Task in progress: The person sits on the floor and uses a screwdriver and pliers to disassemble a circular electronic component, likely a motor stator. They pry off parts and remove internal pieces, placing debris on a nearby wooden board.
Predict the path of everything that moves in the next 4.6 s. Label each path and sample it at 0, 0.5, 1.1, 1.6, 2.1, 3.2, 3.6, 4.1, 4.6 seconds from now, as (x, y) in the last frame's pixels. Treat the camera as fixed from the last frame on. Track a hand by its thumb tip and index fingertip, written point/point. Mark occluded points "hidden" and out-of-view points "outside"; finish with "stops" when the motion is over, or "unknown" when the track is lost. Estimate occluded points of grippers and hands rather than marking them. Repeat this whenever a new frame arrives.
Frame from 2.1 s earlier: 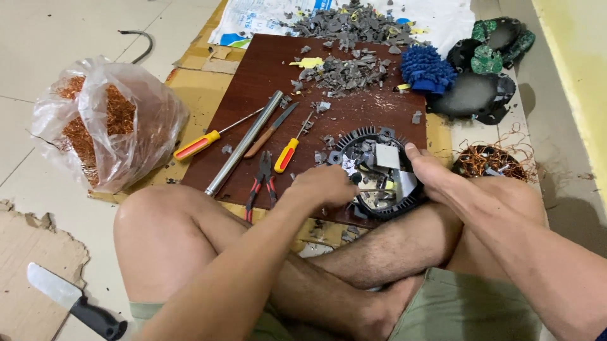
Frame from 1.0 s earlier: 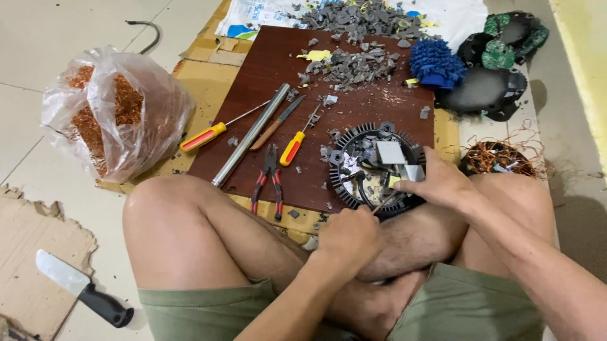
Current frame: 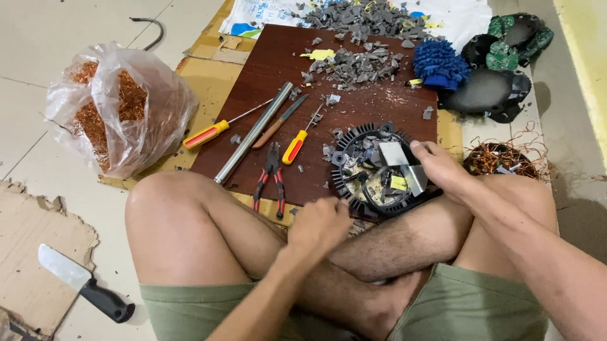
round black finned housing: (378, 170) (379, 171) (364, 148) (373, 171) (355, 163) (381, 142) (381, 144) (388, 156) (388, 157)
bent aluminium plate: (401, 164) (401, 164) (401, 164) (401, 164) (401, 164) (362, 146) (363, 160) stops
long screwdriver with dark blue handle: (347, 201) (363, 169) (362, 180) (361, 189) (320, 189) (293, 167) (347, 185) (337, 190) (353, 194)
left hand: (351, 208)/(345, 221) (352, 170)/(338, 177) (414, 149)/(397, 167) (354, 198)/(344, 207) (314, 198)/(309, 203) (292, 176)/(292, 167) (338, 190)/(345, 186) (327, 198)/(331, 191) (342, 203)/(339, 200)
right hand: (412, 144)/(420, 145) (396, 146)/(410, 161) (408, 144)/(418, 158) (404, 144)/(411, 160) (389, 160)/(396, 168) (372, 142)/(383, 132) (402, 139)/(415, 110) (408, 119)/(429, 124) (398, 114)/(402, 114)

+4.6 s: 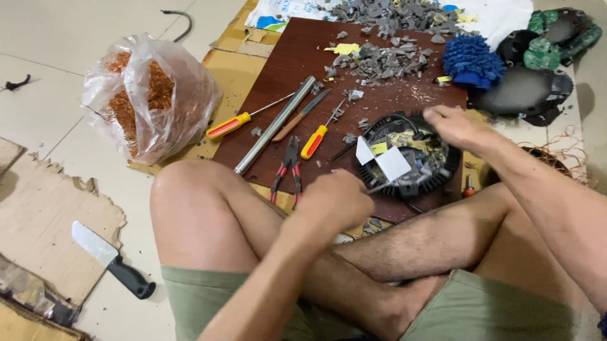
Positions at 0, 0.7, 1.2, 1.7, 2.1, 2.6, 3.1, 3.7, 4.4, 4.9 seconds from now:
round black finned housing: (410, 155) (420, 157) (415, 161) (419, 154) (429, 157) (423, 157) (414, 147) (409, 149) (396, 143) (408, 166)
long screwdriver with dark blue handle: (372, 190) (376, 200) (369, 198) (382, 192) (400, 182) (369, 176) (364, 163) (349, 175) (340, 172) (354, 193)
left hand: (360, 199)/(357, 197) (371, 218)/(373, 204) (360, 210)/(365, 204) (382, 218)/(380, 198) (401, 206)/(397, 188) (358, 185)/(365, 179) (355, 175)/(359, 172) (338, 180)/(345, 173) (331, 180)/(337, 174) (354, 209)/(358, 204)
right hand: (423, 111)/(427, 111) (443, 109)/(460, 122) (427, 111)/(441, 116) (443, 112)/(462, 126) (481, 127)/(486, 150) (468, 122)/(472, 143) (451, 130)/(453, 133) (433, 127)/(438, 121) (421, 118)/(425, 112) (432, 155)/(458, 154)

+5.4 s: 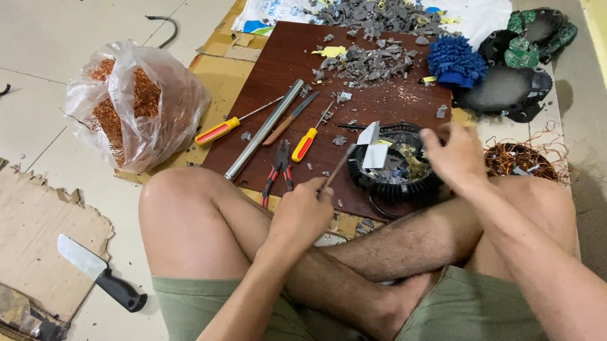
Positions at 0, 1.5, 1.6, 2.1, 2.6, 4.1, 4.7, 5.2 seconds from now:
round black finned housing: (396, 163) (386, 161) (390, 161) (387, 157) (387, 157) (398, 138) (396, 154) (394, 164)
bent aluminium plate: (373, 148) (373, 148) (373, 148) (373, 148) (373, 148) (378, 138) (416, 163) (434, 170)
long screwdriver with dark blue handle: (329, 182) (344, 161) (333, 166) (330, 174) (328, 180) (330, 174) (330, 226) (330, 226)
left hand: (329, 192)/(332, 184) (330, 154)/(321, 158) (326, 165)/(307, 172) (322, 169)/(312, 180) (322, 180)/(315, 192) (324, 176)/(309, 189) (371, 149)/(360, 155) (367, 159)/(352, 161)
right hand: (418, 131)/(436, 132) (410, 140)/(419, 127) (415, 142)/(415, 127) (405, 129)/(402, 115) (406, 123)/(415, 118) (342, 142)/(356, 132) (352, 164)/(357, 180) (352, 193)/(362, 204)

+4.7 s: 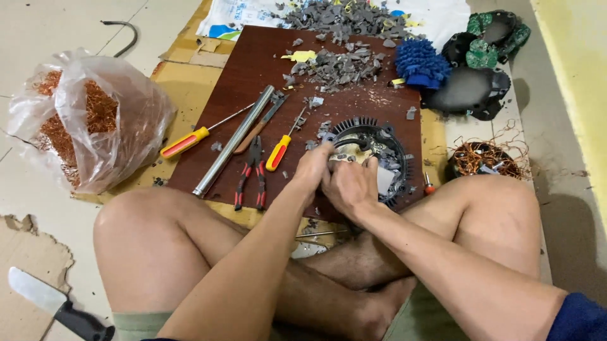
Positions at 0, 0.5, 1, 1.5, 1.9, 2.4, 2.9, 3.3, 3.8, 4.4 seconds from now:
round black finned housing: (368, 159) (370, 170) (365, 175) (359, 176) (356, 180) (349, 191) stops
bent aluminium plate: (382, 180) (387, 184) (386, 185) (471, 133) (436, 154) (385, 166) (370, 174) (382, 169) (404, 173) (408, 178)
yellow and red screwdriver: (279, 152) (279, 152) (279, 152) (279, 152) (279, 152) (279, 152) (279, 152) (279, 152) (281, 147) (288, 176)
red and black pliers: (252, 169) (252, 169) (252, 169) (252, 169) (252, 169) (252, 169) (252, 169) (252, 169) (254, 151) (248, 186)
left hand: (344, 155)/(334, 160) (340, 165)/(327, 167) (333, 168)/(318, 172) (329, 173)/(307, 179) (326, 169)/(300, 159) (367, 170)/(370, 178) (353, 190)/(352, 180) (356, 191)/(355, 190) (282, 171)/(278, 156) (300, 180)/(296, 192)
right hand: (326, 170)/(332, 187) (327, 200)/(338, 211) (338, 220)/(362, 227) (510, 78)/(516, 102) (484, 107)/(486, 134) (436, 107)/(401, 125) (392, 149)/(381, 155) (378, 163)/(376, 154) (399, 169)/(407, 157) (426, 154)/(414, 163)

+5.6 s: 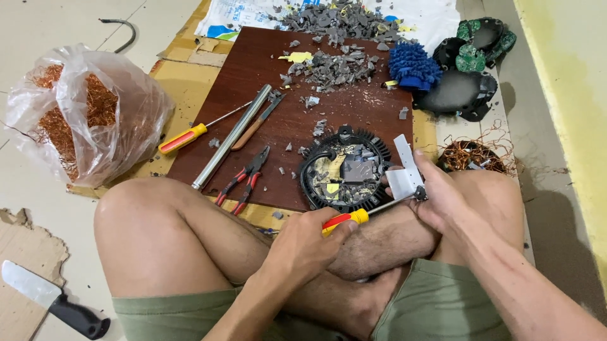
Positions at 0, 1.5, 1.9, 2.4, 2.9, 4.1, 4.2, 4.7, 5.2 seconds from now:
yellow and red screwdriver: (346, 221) (371, 228) (372, 252) (363, 245) (371, 244) (363, 228) (357, 222) (358, 223) (354, 227)
left hand: (352, 223)/(338, 237) (373, 237)/(365, 234) (380, 233)/(367, 242) (371, 219)/(378, 236) (367, 217)/(367, 239) (367, 241)/(353, 225) (370, 222)/(342, 232) (370, 223)/(348, 236) (355, 214)/(341, 245)

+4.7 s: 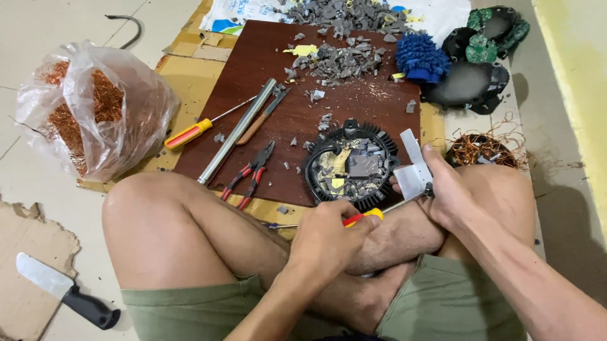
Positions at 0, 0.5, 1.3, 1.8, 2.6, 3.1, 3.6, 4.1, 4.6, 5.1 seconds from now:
bent aluminium plate: (414, 170) (410, 172) (415, 169) (413, 170) (410, 169) (410, 170) (412, 166) (415, 164) (366, 142) (336, 168)
yellow and red screwdriver: (363, 219) (359, 222) (362, 219) (359, 210) (354, 217) (361, 224) (366, 219) (372, 210) (330, 172) (326, 187)
left hand: (376, 219)/(353, 232) (360, 210)/(346, 241) (369, 223)/(353, 217) (349, 194)/(342, 205) (349, 201)/(347, 224) (345, 203)/(348, 236) (366, 215)/(356, 239) (375, 205)/(368, 227) (363, 167)/(343, 171) (375, 182)/(338, 186)
right hand: (427, 146)/(405, 151) (421, 148)/(404, 150) (428, 145)/(410, 152) (436, 142)/(415, 153) (427, 144)/(404, 153) (419, 148)/(403, 153) (420, 148)/(404, 155) (418, 150)/(410, 154) (370, 134)/(355, 147) (347, 165)/(337, 175)

